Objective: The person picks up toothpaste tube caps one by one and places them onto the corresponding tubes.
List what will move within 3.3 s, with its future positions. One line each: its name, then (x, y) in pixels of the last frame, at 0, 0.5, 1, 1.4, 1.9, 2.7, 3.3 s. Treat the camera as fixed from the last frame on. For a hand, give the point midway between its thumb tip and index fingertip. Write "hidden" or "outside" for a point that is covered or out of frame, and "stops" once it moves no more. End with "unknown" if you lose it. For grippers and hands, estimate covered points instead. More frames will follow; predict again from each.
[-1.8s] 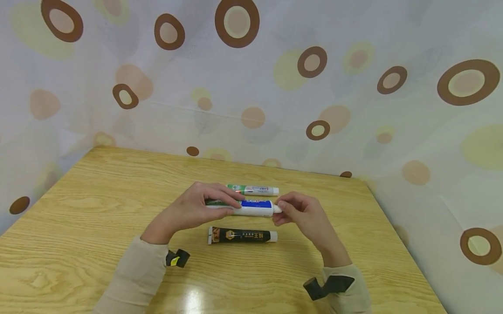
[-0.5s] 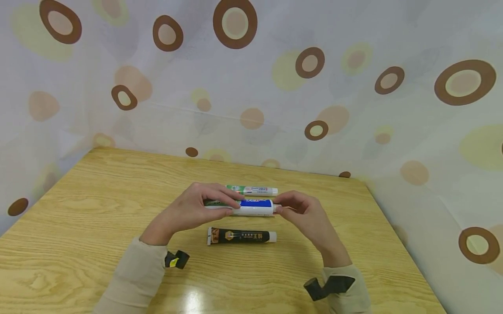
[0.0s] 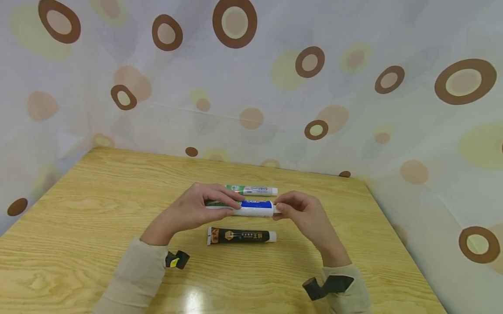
blue, green and white toothpaste tube: (240, 208) (240, 208) (240, 208) (242, 211) (242, 225) (242, 257) (241, 260)
small white toothpaste cap: (277, 208) (277, 209) (277, 209) (278, 211) (278, 226) (276, 257) (274, 261)
left hand: (243, 210) (243, 209) (244, 209) (247, 213) (244, 230) (240, 257) (239, 259)
right hand: (280, 202) (280, 203) (280, 203) (281, 207) (280, 220) (279, 251) (276, 254)

